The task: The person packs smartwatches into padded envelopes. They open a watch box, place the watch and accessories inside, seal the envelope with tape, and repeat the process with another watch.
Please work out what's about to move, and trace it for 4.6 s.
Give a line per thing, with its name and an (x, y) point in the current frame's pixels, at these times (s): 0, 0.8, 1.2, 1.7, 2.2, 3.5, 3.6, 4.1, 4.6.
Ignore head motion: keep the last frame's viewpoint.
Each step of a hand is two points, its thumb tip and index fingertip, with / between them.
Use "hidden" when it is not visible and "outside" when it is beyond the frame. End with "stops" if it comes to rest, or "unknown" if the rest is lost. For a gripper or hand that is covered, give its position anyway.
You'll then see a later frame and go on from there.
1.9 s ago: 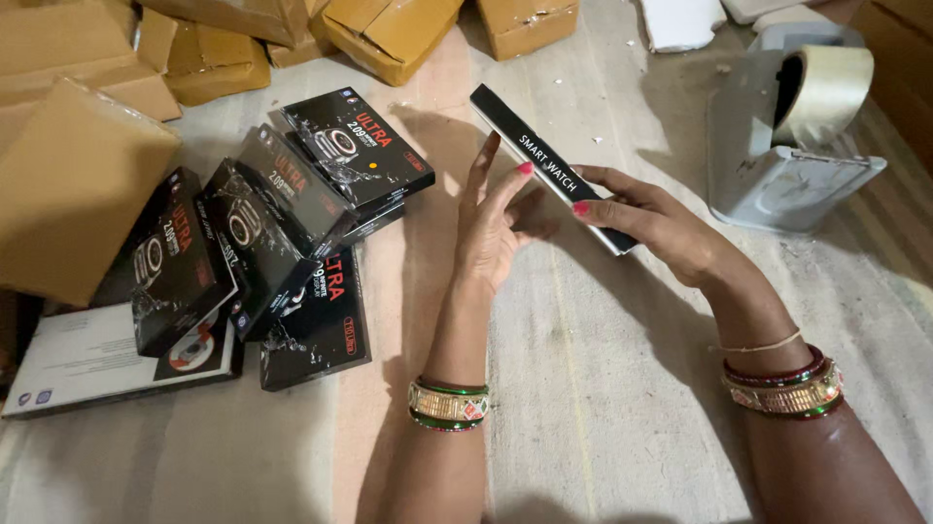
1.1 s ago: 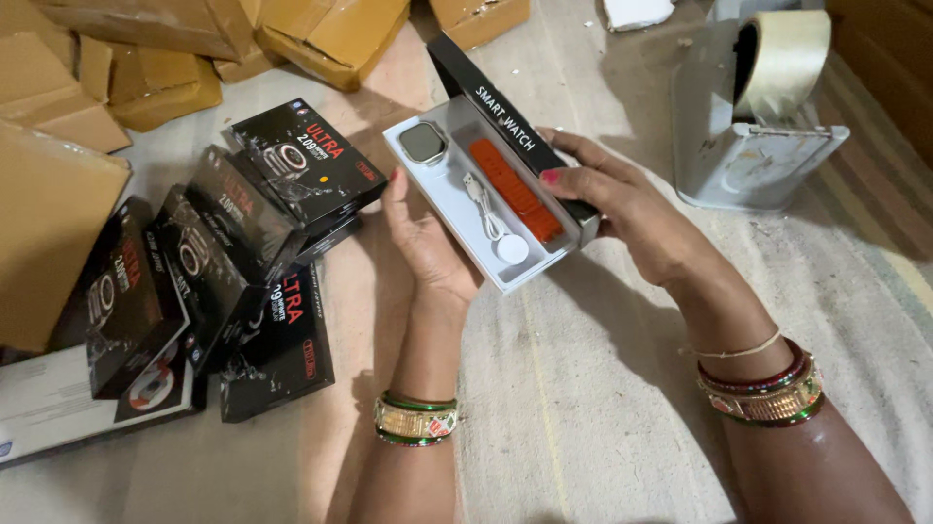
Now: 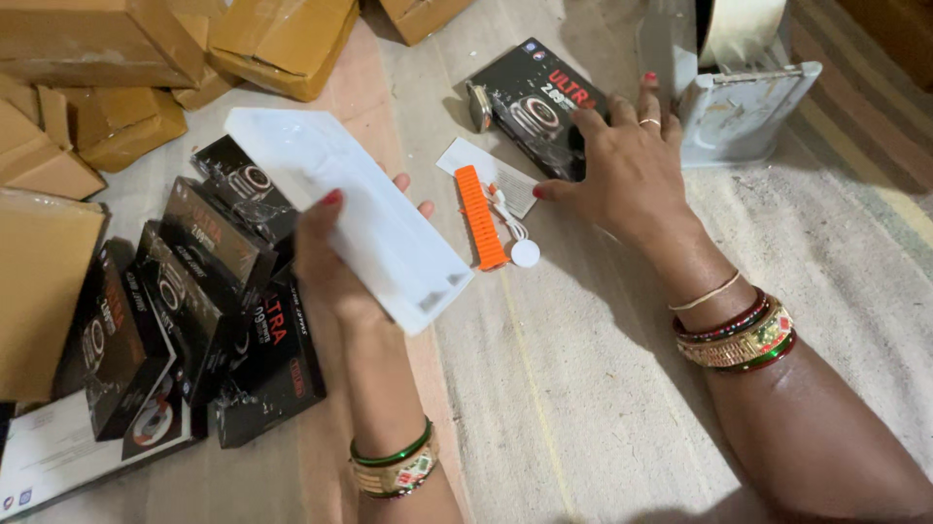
black smartwatch box lid: (542, 105) (480, 121) stops
white plastic box tray: (353, 215) (421, 221) (430, 228) (359, 224) (409, 227) (430, 228) (433, 228) (422, 229) (410, 230)
white charging cable: (515, 230) (500, 161) (434, 265) (401, 264) (437, 266) (456, 266) (459, 268) (454, 265) (443, 261)
orange watch strap half: (480, 218) (480, 218) (469, 209) (460, 201) (444, 162) (447, 216) (450, 217) (424, 207) (400, 207)
orange watch strap half: hidden hidden hidden hidden hidden (526, 131) (492, 183) (477, 247) (460, 237)
left hand: (339, 193)/(346, 157) (329, 192)/(377, 149) (332, 194)/(388, 153) (255, 212)/(302, 162) (319, 196)/(350, 159) (336, 187)/(373, 154) (340, 185)/(377, 155) (330, 189)/(374, 155) (315, 195)/(344, 160)
right hand: (539, 191)/(574, 108) (507, 161)/(507, 167) (482, 182)/(483, 170) (473, 247)/(499, 213) (498, 181)/(492, 163) (537, 108)/(525, 91) (502, 158)/(486, 133) (475, 226)/(468, 210) (483, 171)/(462, 118)

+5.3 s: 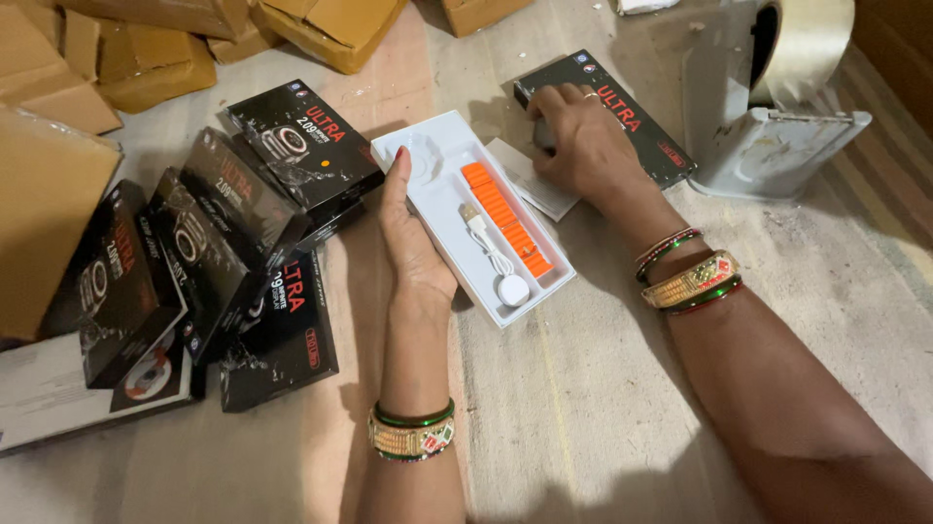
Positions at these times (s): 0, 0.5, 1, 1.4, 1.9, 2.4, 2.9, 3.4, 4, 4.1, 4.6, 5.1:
white plastic box tray: (474, 218) (472, 215) (506, 238) (510, 237) (508, 236) (513, 239) (554, 249) (504, 229) (461, 219) (465, 220) (471, 218) (477, 225)
smartwatch body: (544, 134) (673, 121) (684, 119) (657, 154) (604, 156) (600, 154) (525, 167) (458, 159) (407, 165) (410, 167) (414, 168) (424, 170)
white charging cable: (496, 256) (492, 253) (511, 279) (516, 278) (514, 277) (520, 280) (551, 295) (512, 273) (483, 255) (488, 255) (496, 250) (499, 256)
orange watch strap half: (485, 189) (485, 187) (526, 209) (530, 210) (526, 209) (531, 210) (576, 222) (523, 198) (476, 193) (479, 193) (485, 188) (488, 198)
orange watch strap half: (518, 237) (516, 237) (543, 266) (546, 265) (545, 264) (549, 267) (586, 290) (546, 262) (510, 238) (514, 237) (521, 231) (522, 241)
white paper leaflet: (528, 179) (528, 179) (528, 179) (528, 179) (528, 179) (528, 179) (528, 179) (528, 179) (540, 140) (547, 114) (509, 152) (528, 168)
left hand: (396, 155)/(429, 137) (397, 154)/(437, 135) (442, 153)/(491, 148) (449, 154)/(496, 151) (445, 155)/(484, 148) (454, 155)/(489, 151) (472, 156)/(529, 154) (406, 154)/(468, 143) (356, 165)/(406, 136) (360, 167)/(414, 139) (366, 171)/(419, 142) (379, 168)/(427, 147)
right hand: (542, 150)/(538, 109) (755, 41)/(647, 57) (781, 29)/(630, 27) (665, 66)/(583, 123) (608, 164)/(593, 107) (602, 143)/(600, 108) (543, 147)/(561, 124) (577, 123)/(578, 117) (575, 157)/(578, 150) (577, 142)/(579, 120) (521, 180)/(529, 172) (568, 203)/(556, 172)

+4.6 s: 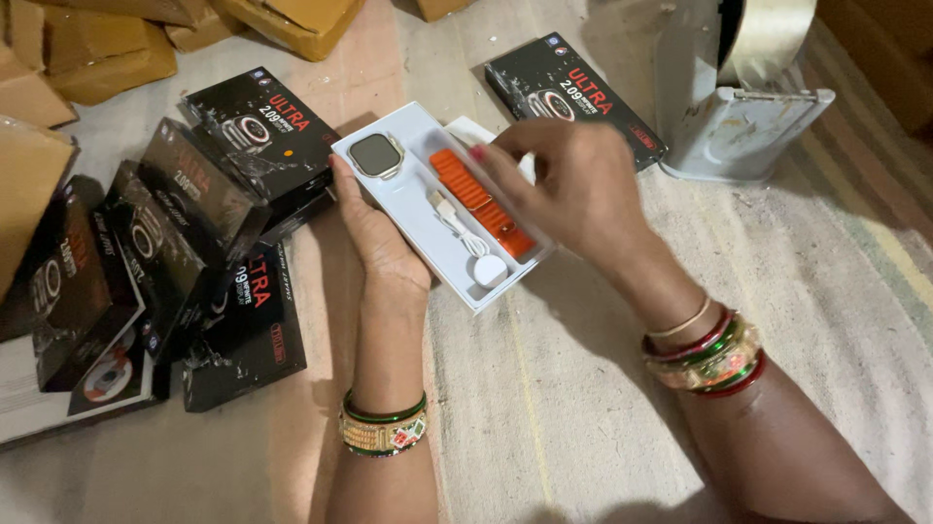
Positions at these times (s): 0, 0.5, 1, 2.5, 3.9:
black smartwatch box lid: (574, 99) (574, 99) (574, 99) (433, 209) (538, 82)
smartwatch body: (376, 154) (389, 156) (395, 150) hidden hidden
white paper leaflet: (472, 135) (497, 154) (445, 187) hidden hidden
left hand: (330, 160)/(385, 129) (344, 157)/(395, 135) (358, 160)/(413, 136) (388, 151)/(446, 133) outside
right hand: (486, 164)/(495, 156) (539, 188)/(525, 157) (485, 241)/(491, 219) (501, 330)/(480, 175) (537, 148)/(527, 145)

